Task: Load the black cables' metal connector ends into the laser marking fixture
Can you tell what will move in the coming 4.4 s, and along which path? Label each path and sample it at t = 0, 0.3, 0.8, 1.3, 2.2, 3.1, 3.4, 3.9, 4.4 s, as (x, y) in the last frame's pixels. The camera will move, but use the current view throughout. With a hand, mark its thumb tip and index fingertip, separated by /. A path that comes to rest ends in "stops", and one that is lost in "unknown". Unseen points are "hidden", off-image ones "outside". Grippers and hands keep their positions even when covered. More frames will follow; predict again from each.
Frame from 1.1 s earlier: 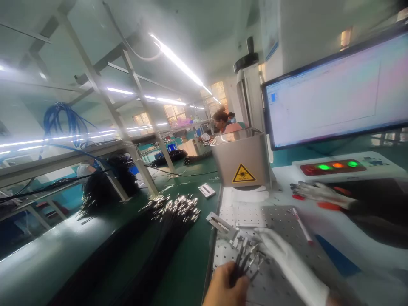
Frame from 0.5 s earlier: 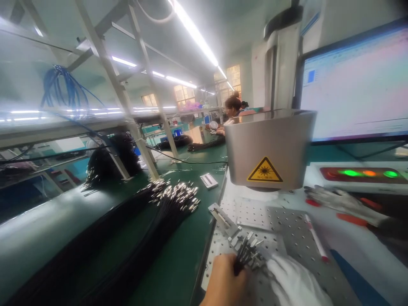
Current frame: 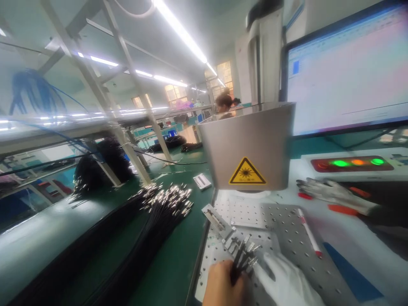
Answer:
small bunch of black cables with metal connectors: (241, 258) (241, 257) (243, 260) (232, 251) (240, 254) (237, 253) (237, 255) (239, 254) (239, 253)
left hand: (240, 276)/(232, 285) (240, 276)/(232, 282) (243, 279)/(237, 283) (233, 263)/(227, 265) (242, 272)/(237, 270) (238, 269)/(231, 273) (238, 273)/(234, 272) (238, 270)/(240, 274) (235, 269)/(236, 268)
right hand: (268, 270)/(262, 261) (261, 262)/(258, 257) (262, 261)/(257, 259) (262, 258)/(256, 253) (270, 268)/(252, 265) (257, 253)/(253, 247) (257, 253)/(253, 251) (256, 255)/(252, 249) (257, 254)/(252, 248)

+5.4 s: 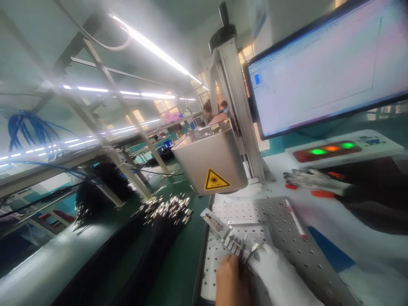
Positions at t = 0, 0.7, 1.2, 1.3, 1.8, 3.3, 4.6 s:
small bunch of black cables with metal connectors: (242, 255) (232, 250) (236, 251) (236, 252) (234, 252) (232, 252) (228, 253)
left hand: (239, 275)/(244, 274) (233, 261)/(232, 268) (235, 267)/(229, 270) (235, 267)/(228, 270) (235, 268)/(231, 268) (228, 269)/(230, 276) (215, 257)/(216, 251)
right hand: (257, 258)/(250, 253) (255, 250)/(250, 246) (260, 256)/(248, 251) (263, 259)/(245, 252) (251, 248)/(250, 244) (262, 259)/(242, 252) (246, 243)/(244, 239)

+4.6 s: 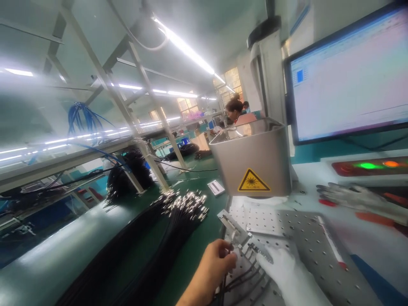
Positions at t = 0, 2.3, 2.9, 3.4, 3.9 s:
left hand: (233, 259)/(234, 253) (234, 260)/(236, 258) (238, 258)/(244, 265) (242, 256)/(248, 261) (243, 260)/(245, 266)
right hand: (265, 251)/(262, 247) (260, 249)/(261, 245) (262, 249)/(259, 244) (260, 253)/(254, 251) (255, 247)/(258, 246)

